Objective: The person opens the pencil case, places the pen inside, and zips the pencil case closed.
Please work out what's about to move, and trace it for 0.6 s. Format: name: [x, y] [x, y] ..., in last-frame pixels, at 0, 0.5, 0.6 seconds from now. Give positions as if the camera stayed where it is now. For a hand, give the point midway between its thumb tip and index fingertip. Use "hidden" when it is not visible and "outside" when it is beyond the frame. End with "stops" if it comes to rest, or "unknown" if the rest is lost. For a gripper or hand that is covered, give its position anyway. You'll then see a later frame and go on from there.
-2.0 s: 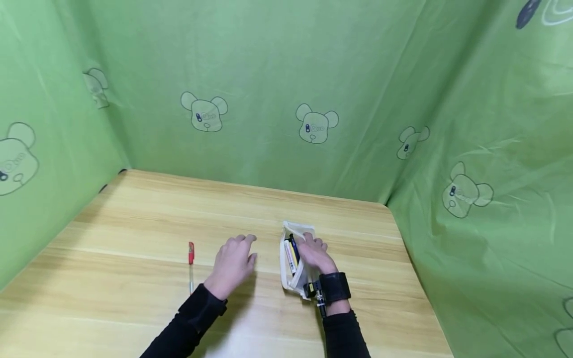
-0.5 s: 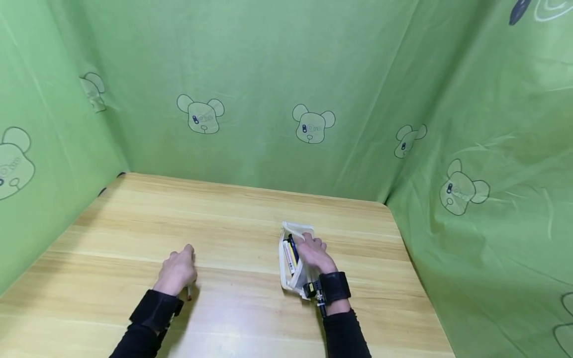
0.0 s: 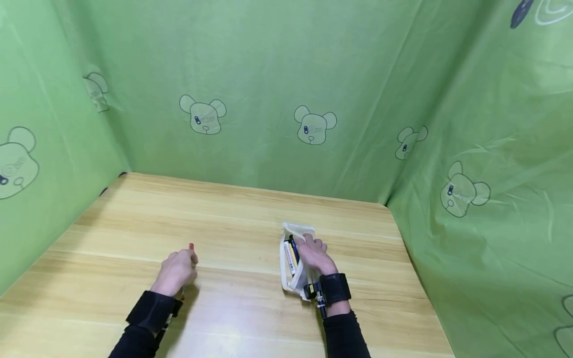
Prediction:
clear pen with red cap: [187, 271] [191, 263] [192, 260]

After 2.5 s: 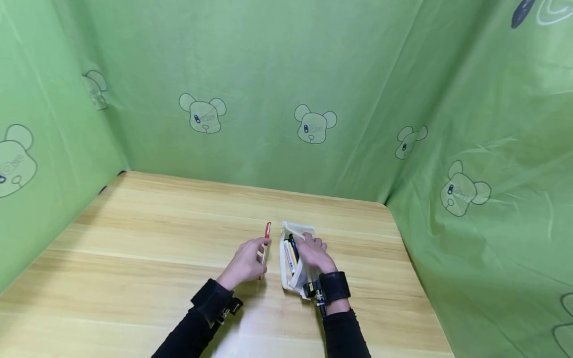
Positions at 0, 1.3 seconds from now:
clear pen with red cap: [265, 251] [293, 261]
left hand: [269, 255] [296, 262]

